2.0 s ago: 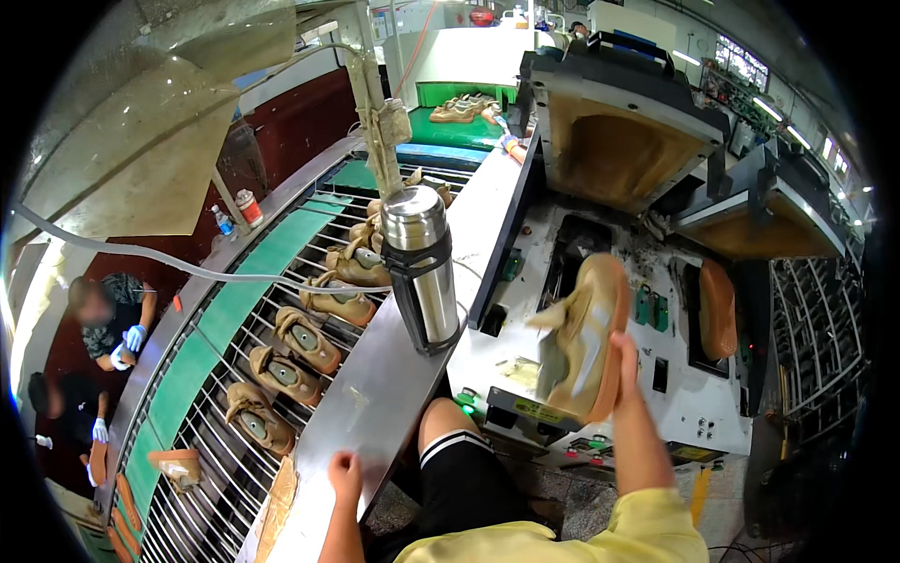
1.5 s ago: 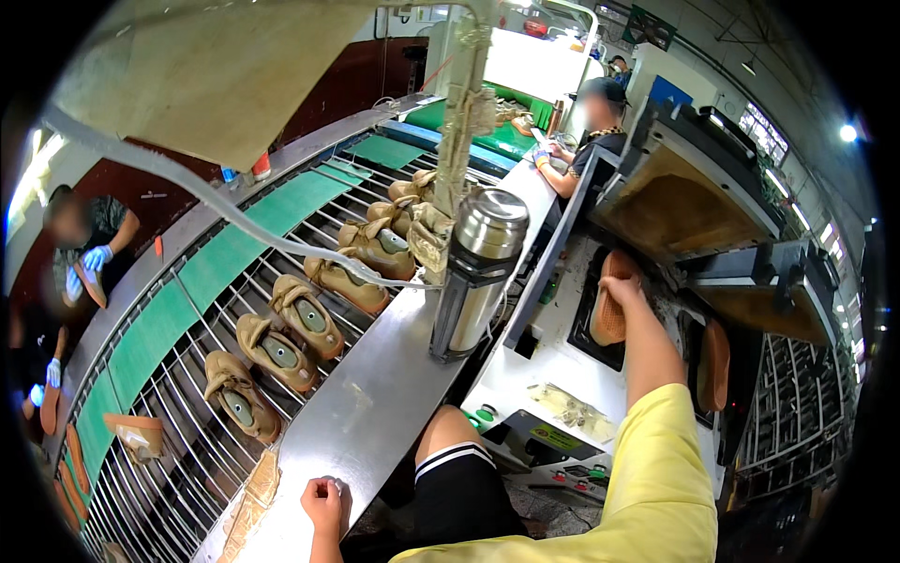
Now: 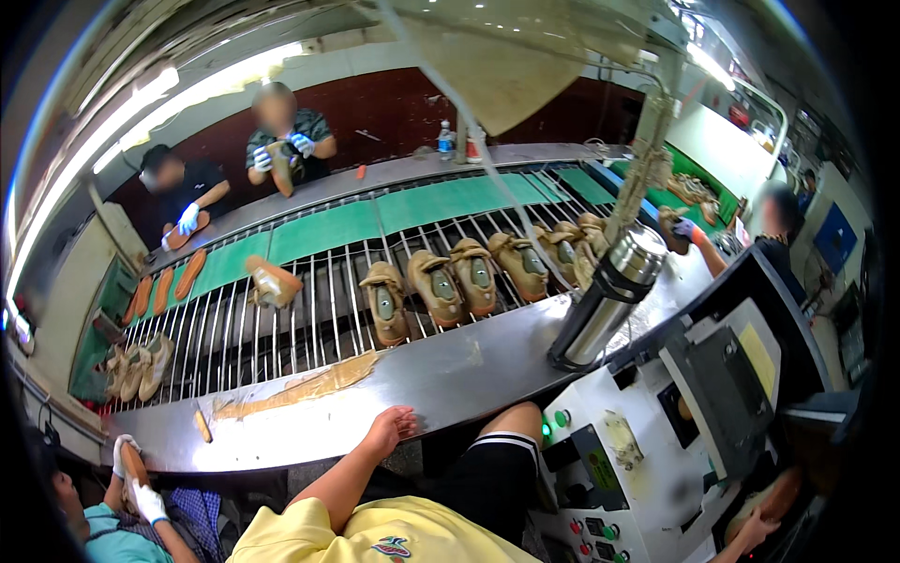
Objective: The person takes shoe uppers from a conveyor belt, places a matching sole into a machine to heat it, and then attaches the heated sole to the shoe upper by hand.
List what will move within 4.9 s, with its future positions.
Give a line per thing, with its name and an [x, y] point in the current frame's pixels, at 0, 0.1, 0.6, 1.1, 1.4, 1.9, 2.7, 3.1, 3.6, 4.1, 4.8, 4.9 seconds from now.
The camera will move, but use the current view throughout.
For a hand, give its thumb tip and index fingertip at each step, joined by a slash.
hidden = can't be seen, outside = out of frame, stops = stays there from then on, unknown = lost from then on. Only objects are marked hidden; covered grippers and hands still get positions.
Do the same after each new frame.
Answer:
tan sneaker with gum sole: [766, 507] [767, 504] [685, 535] [363, 374] [337, 314] [350, 312] stops
tan sneaker with gum sole: [273, 281] [273, 281] [273, 281] [273, 281] [273, 281] [273, 281] [279, 267] [280, 266] [277, 363] [436, 434] [770, 522] [771, 515]
left hand: [401, 412]/[408, 411] [410, 416]/[417, 415] [516, 465]/[538, 455] [345, 388]/[359, 383] [332, 318]/[329, 308] [296, 313]/[291, 320] [289, 272]/[274, 284] [282, 273]/[280, 276] [271, 396]/[276, 385] [390, 491]/[401, 452] [409, 426]/[414, 429] [406, 426]/[412, 429]
right hand: [758, 506]/[777, 515] [762, 506]/[777, 519] [657, 493]/[686, 465] [478, 468]/[481, 435] [498, 480]/[503, 466] [504, 448]/[507, 444] [498, 437]/[504, 436] [500, 435]/[505, 435] [463, 440]/[467, 420] [451, 464]/[468, 419] [767, 519]/[794, 511] [772, 511]/[797, 503]

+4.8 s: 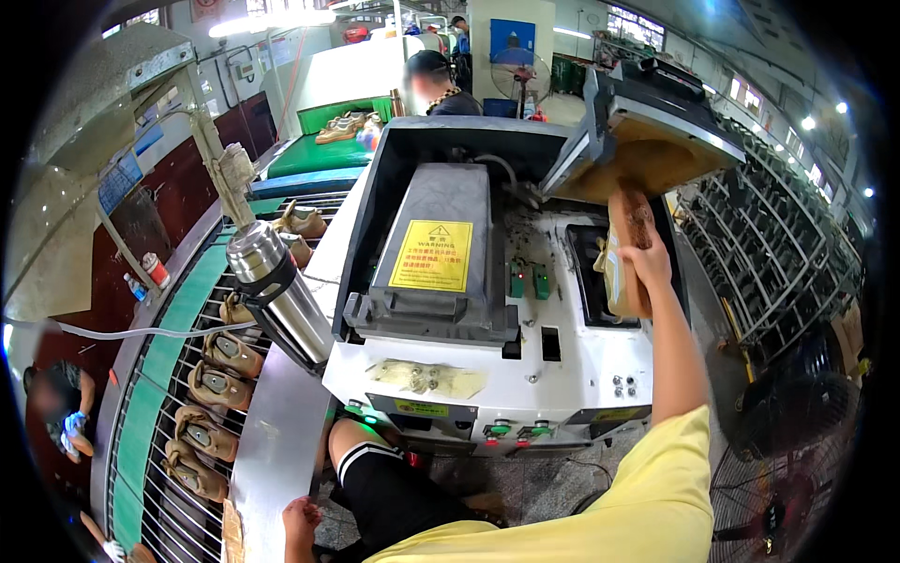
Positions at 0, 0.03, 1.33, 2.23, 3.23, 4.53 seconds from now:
tan sneaker with gum sole: hidden hidden [434, 295] [434, 252] [460, 281] [189, 481]
tan sneaker with gum sole: [629, 251] [624, 245] [606, 264] [606, 264] hidden hidden
left hand: [300, 500]/[306, 497] [299, 501]/[306, 499] [497, 475]/[495, 467] [284, 514]/[289, 514] [266, 519]/[270, 515] [190, 485]/[188, 487]
right hand: [621, 253]/[643, 221] [619, 244]/[639, 213] [664, 384]/[670, 378] [425, 303]/[436, 270] [457, 317]/[460, 300] [361, 451]/[364, 450]

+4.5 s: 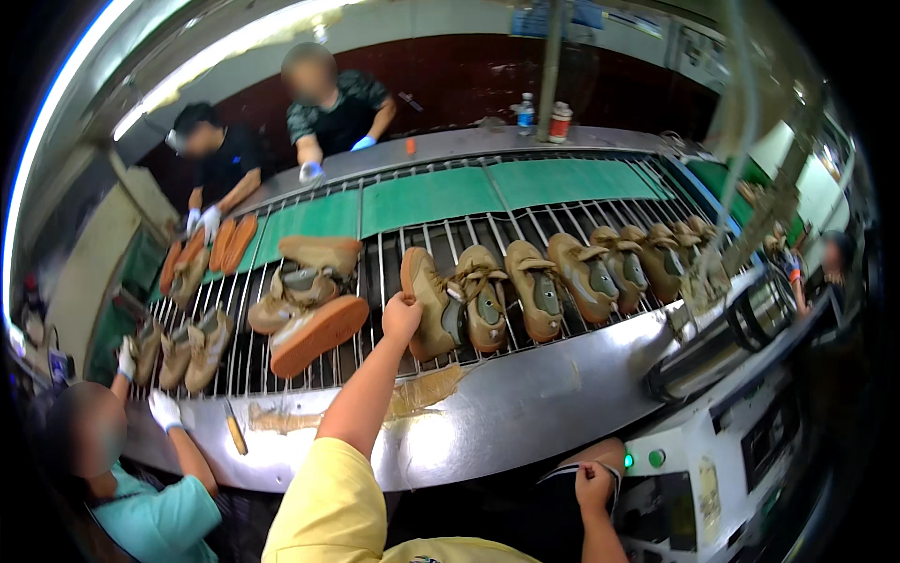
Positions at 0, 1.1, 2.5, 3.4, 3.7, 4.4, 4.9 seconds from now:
tan sneaker with gum sole: [429, 303] [453, 305] stops
tan sneaker with gum sole: hidden hidden hidden hidden [761, 560] [701, 541] [568, 474]
tan sneaker with gum sole: [318, 335] [449, 391] [788, 429] hidden hidden hidden hidden
left hand: [421, 302]/[412, 297] [488, 446]/[470, 376] [475, 445]/[473, 446] [611, 456]/[616, 460] [478, 443]/[475, 446] [458, 454]/[460, 451] [492, 510]/[536, 466]
right hand: [581, 466]/[582, 468] [456, 472]/[525, 426] [784, 420]/[797, 432] unknown

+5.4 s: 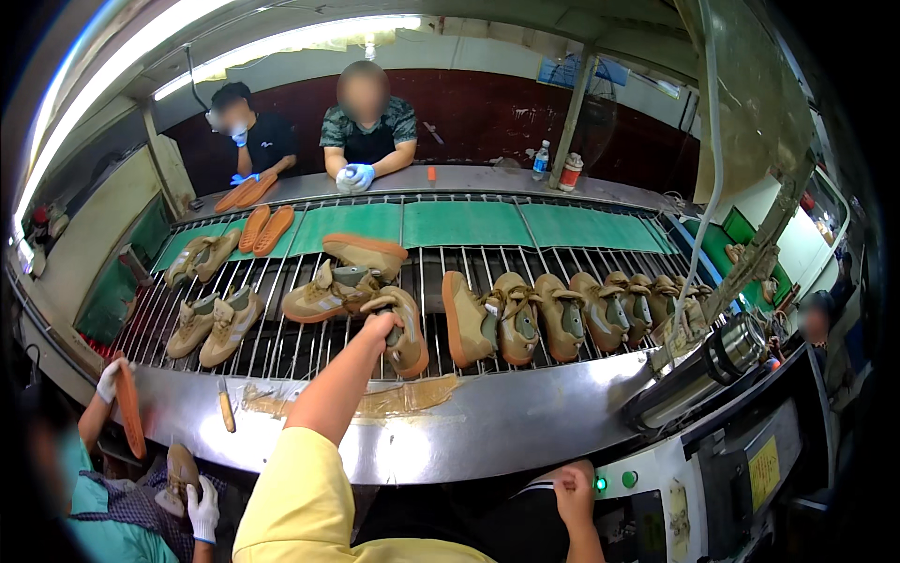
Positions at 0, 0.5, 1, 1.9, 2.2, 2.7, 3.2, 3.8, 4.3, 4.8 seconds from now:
tan sneaker with gum sole: [401, 331] [417, 328] [412, 323] [435, 328] stops
tan sneaker with gum sole: [329, 294] [329, 294] [329, 294] [338, 297] [343, 347] [564, 551] hidden outside stops
left hand: [401, 321]/[398, 320] [435, 327]/[415, 310] [427, 325]/[409, 301] [331, 267]/[332, 278] [341, 313]/[341, 328] outside [522, 432]/[522, 437] [479, 424]/[478, 430] outside outside
right hand: [557, 481]/[562, 474] [568, 493]/[569, 495] [568, 491]/[569, 495] [561, 492]/[566, 492] [502, 494]/[502, 484] [559, 551]/[524, 533] unknown

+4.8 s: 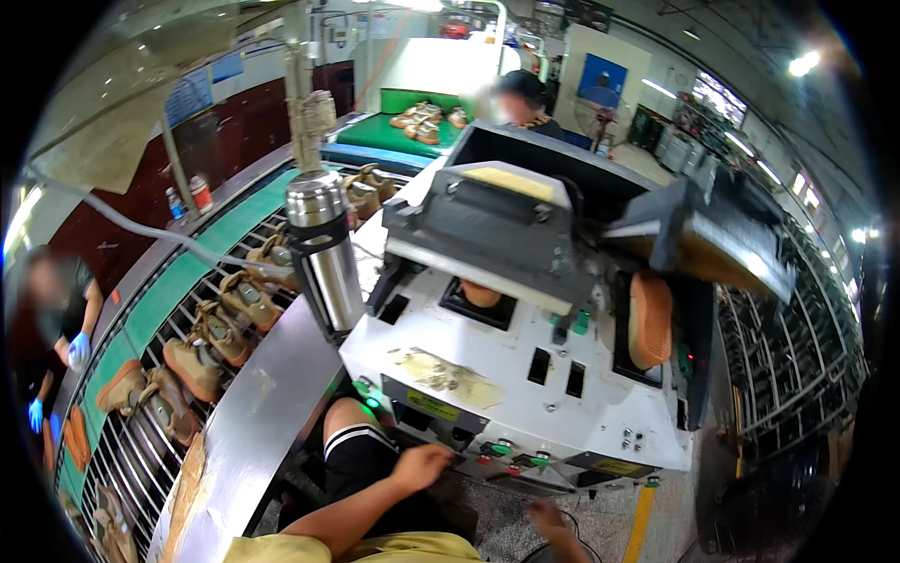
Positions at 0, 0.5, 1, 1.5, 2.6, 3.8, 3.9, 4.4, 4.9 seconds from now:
tan sneaker with gum sole: [481, 293] [505, 262] [532, 247] [478, 284] [150, 461] [137, 453] stops
tan sneaker with gum sole: [122, 387] [122, 387] [122, 387] [122, 387] [122, 387] [130, 420] [145, 424] [252, 517] [314, 469]
left hand: [452, 459]/[455, 459] [235, 498]/[241, 500] [249, 492]/[253, 492] [248, 460]/[251, 450] [142, 452]/[139, 457] [111, 414]/[118, 421] [107, 432]/[114, 437] [185, 500]/[194, 503] [290, 522]/[290, 513]
right hand: [539, 511]/[541, 512] [494, 231]/[531, 215] [508, 239]/[559, 235] [485, 321]/[478, 299] [396, 353]/[396, 353] [329, 421]/[327, 415] [292, 449]/[284, 449] [288, 506]/[259, 532] [353, 479]/[309, 481]

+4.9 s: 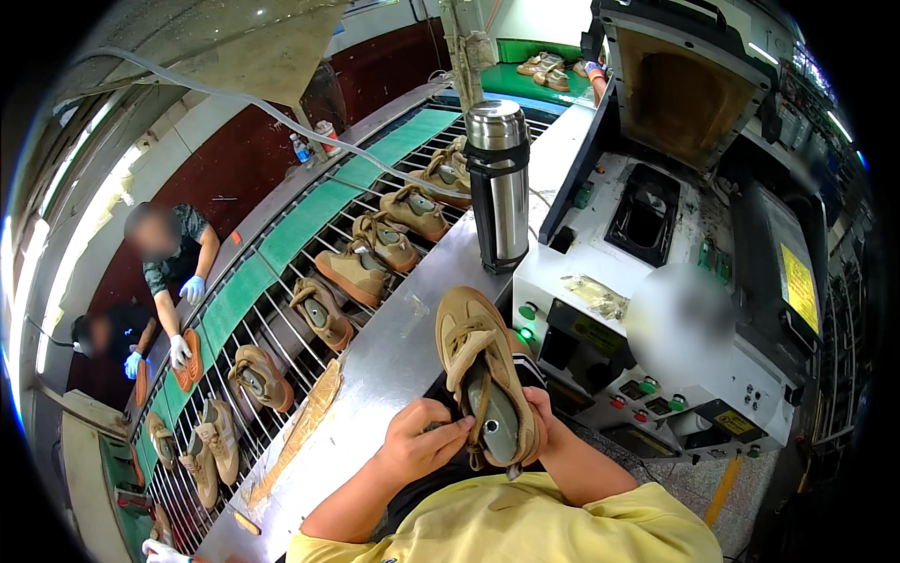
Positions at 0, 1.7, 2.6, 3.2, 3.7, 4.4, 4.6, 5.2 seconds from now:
tan sneaker with gum sole: hidden [771, 274] [771, 274] [774, 278] [809, 291] [385, 360] [327, 357] [292, 341]
tan sneaker with gum sole: [485, 377] [671, 232] [652, 209] [652, 209] hidden hidden hidden hidden
left hand: [461, 429]/[472, 415] [371, 407]/[370, 410] [415, 379]/[417, 374] [423, 372]/[426, 374] [394, 396]/[396, 397] [400, 381]/[406, 347] [337, 375]/[346, 355] [302, 331]/[300, 339]
right hand: [522, 387]/[475, 390] [688, 232]/[699, 209] [677, 268]/[692, 247] [771, 291]/[798, 280] [780, 274]/[811, 280] [510, 404]/[513, 344] [491, 404]/[490, 366] [495, 414]/[499, 403]

